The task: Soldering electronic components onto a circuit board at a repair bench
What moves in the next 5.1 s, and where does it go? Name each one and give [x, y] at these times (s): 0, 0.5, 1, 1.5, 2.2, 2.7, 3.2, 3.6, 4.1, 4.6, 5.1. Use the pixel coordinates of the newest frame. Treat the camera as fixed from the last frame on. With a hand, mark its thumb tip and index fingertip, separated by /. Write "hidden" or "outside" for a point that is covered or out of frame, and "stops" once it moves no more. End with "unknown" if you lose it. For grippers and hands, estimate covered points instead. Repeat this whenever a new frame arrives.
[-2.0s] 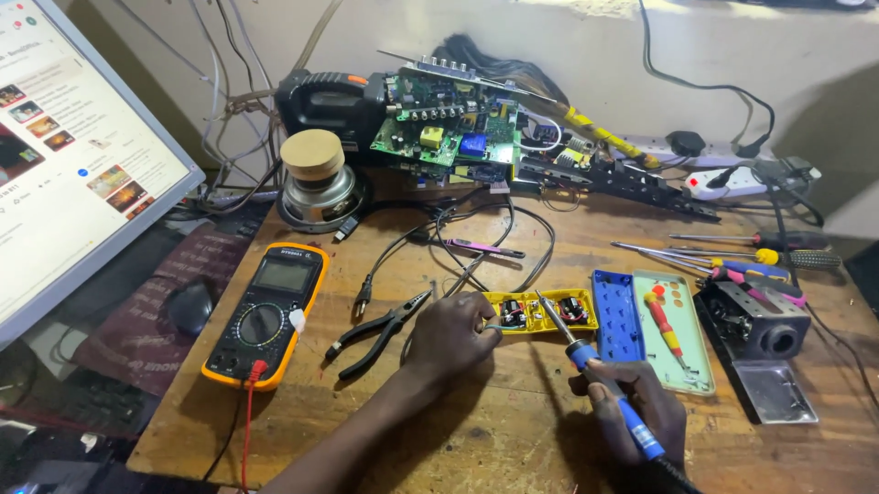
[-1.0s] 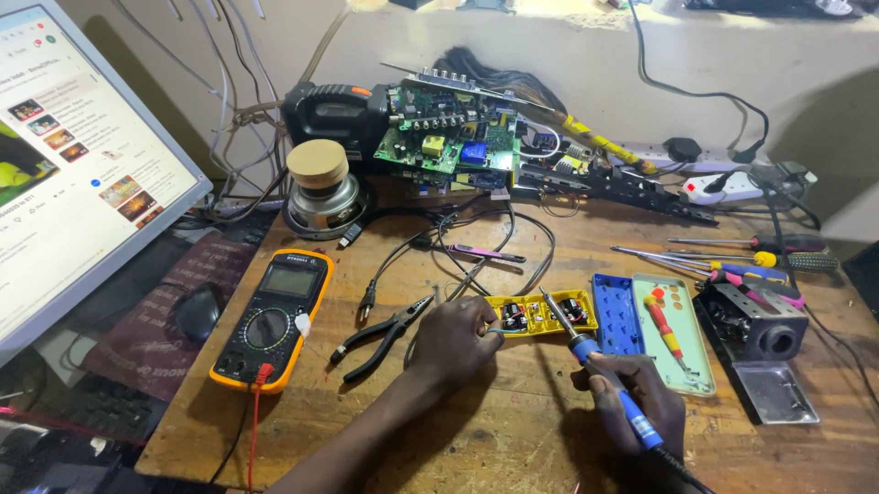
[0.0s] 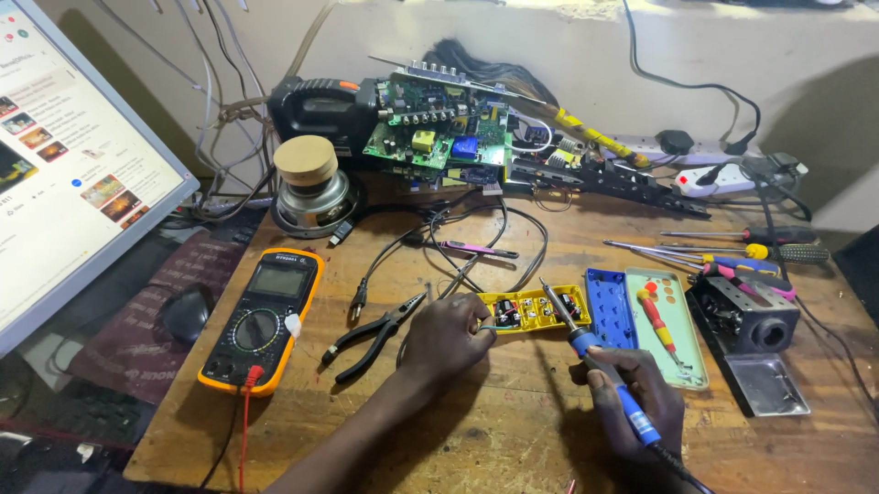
blue soldering iron: [599, 362] [601, 361] [599, 357] [583, 325] [579, 321] [573, 321] [543, 290] [545, 298] [573, 296] [588, 369] [586, 376]
left hand: [490, 325]/[486, 322] [490, 326]/[485, 320] [489, 324]/[485, 321] [507, 337]/[491, 315] [488, 313]/[493, 319] [502, 324]/[501, 315] [501, 320]/[494, 308] [499, 319]/[502, 318] [503, 312]/[501, 310] stops
right hand: [596, 373]/[593, 358] [593, 372]/[592, 355] [593, 370]/[591, 351] [562, 345]/[572, 325] [559, 338]/[568, 318] [552, 340]/[562, 318] [531, 311]/[537, 289] [526, 312]/[538, 299] [552, 310]/[563, 301] [589, 371]/[582, 361] [588, 380]/[582, 372]

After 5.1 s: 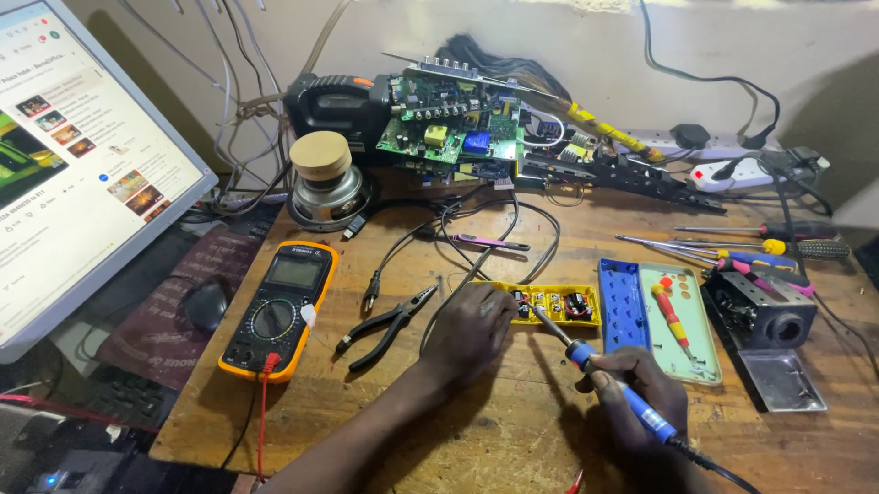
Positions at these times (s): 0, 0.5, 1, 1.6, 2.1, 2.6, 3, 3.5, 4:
right hand: [601, 376]/[595, 368] [597, 377]/[590, 369] [594, 378]/[587, 378] [591, 374]/[583, 376] [600, 370]/[590, 367] [591, 374]/[585, 378] [602, 367]/[591, 372] [611, 363]/[601, 363] [620, 358]/[609, 357]

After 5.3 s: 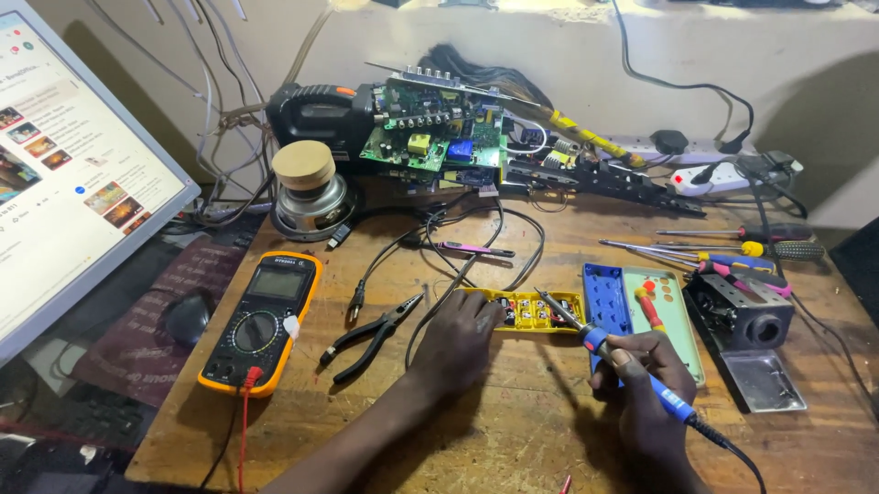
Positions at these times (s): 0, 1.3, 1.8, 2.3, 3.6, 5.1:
blue soldering iron: [613, 354] [608, 355] [609, 357] [613, 355] [622, 359] [641, 363]
left hand: [489, 318]/[502, 306] [496, 316]/[501, 307] [494, 313]/[501, 306] [490, 314]/[502, 306] [518, 305]/[533, 280] [521, 348]/[522, 288]
right hand: [616, 353]/[610, 349] [612, 357]/[606, 352] [614, 355]/[606, 351] [615, 356]/[609, 349] [622, 361]/[615, 357] [642, 366]/[636, 356]

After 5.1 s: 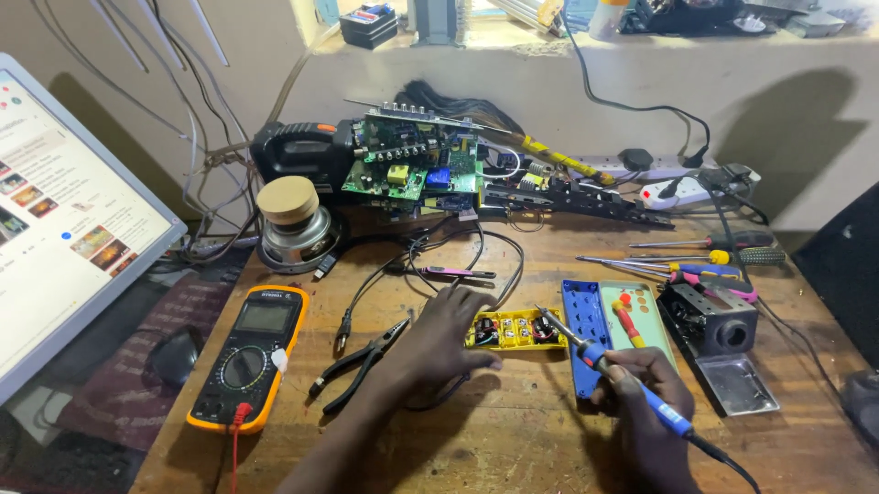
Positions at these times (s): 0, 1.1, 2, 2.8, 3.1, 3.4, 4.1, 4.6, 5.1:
blue soldering iron: [610, 369] [611, 320] [625, 318] [619, 329] [618, 328] [617, 329] [617, 330] [649, 344] [869, 418]
yellow socket housing: [507, 331] [527, 333] [534, 338] [540, 346] [540, 345] [540, 346] [539, 349] [525, 343] [520, 344]
left hand: [498, 362]/[496, 305] [507, 360]/[505, 314] [507, 358]/[512, 324] [537, 355]/[536, 356] [535, 354]/[535, 355] [538, 356]/[537, 352] [540, 357]/[538, 353] [527, 355]/[526, 350] [511, 385]/[513, 322]
right hand: [611, 371]/[605, 363] [582, 363]/[602, 302] [588, 363]/[621, 309] [579, 374]/[614, 323] [580, 375]/[612, 322] [581, 375]/[610, 322] [581, 367]/[605, 317] [631, 365]/[640, 332] outside/[861, 406]

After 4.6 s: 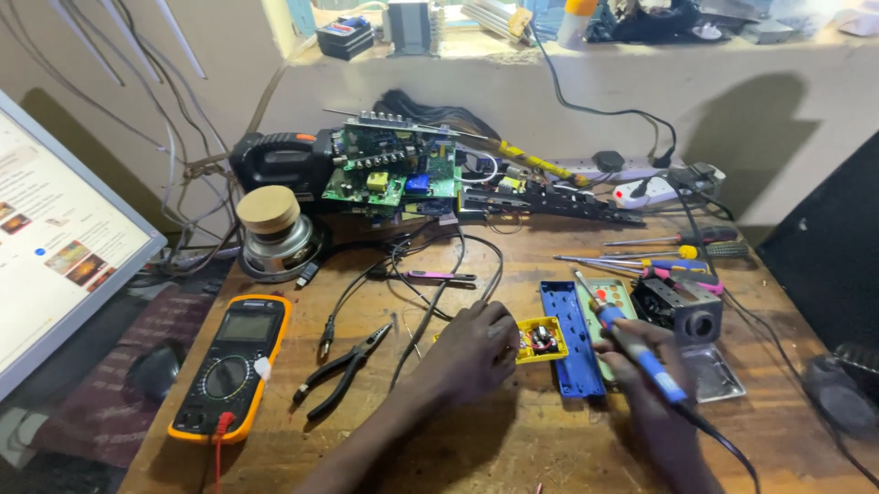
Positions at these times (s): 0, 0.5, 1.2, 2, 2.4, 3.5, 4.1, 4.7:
blue soldering iron: [625, 336] [827, 399] [742, 375] stops
yellow socket housing: [511, 343] [507, 344] [493, 338] [503, 347] [508, 349] [521, 309] [513, 325] [512, 323]
left hand: [513, 354]/[512, 350] [499, 385]/[500, 322] [485, 366]/[484, 308] [492, 373]/[503, 321] [496, 388]/[495, 318] [469, 360]/[454, 303] [455, 308]/[449, 316] [454, 308]/[456, 307]
right hand: [612, 360]/[620, 327] [854, 403]/[826, 390] [669, 381]/[729, 339] [674, 404]/[682, 443] [573, 345]/[580, 326] [552, 343]/[562, 288] [547, 352]/[548, 301] [535, 347]/[535, 313]

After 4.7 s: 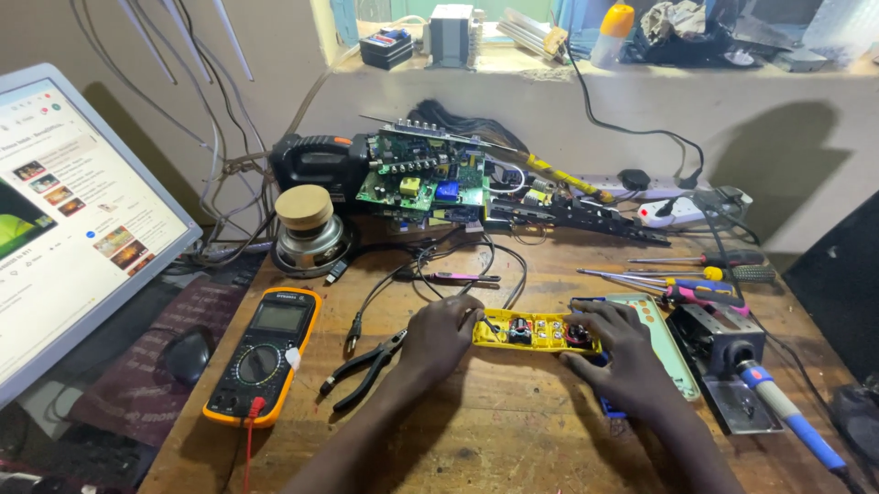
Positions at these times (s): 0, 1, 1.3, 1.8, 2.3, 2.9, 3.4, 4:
yellow socket housing: [537, 331] [538, 333] [540, 336] [537, 342] [545, 312] [549, 305] [541, 334] [525, 331]
left hand: [480, 313]/[482, 312] [469, 332]/[478, 328] [475, 338]/[476, 335] [492, 369]/[481, 343] [501, 330]/[483, 314] [503, 328]/[489, 308] [497, 344]/[492, 331] [386, 289]/[371, 282]
right hand: [560, 356]/[560, 322] [506, 334]/[506, 331] [511, 343]/[503, 329] [544, 368]/[529, 327] [542, 335]/[539, 290] [548, 325]/[548, 283] [554, 356]/[533, 297] [543, 350]/[505, 311]

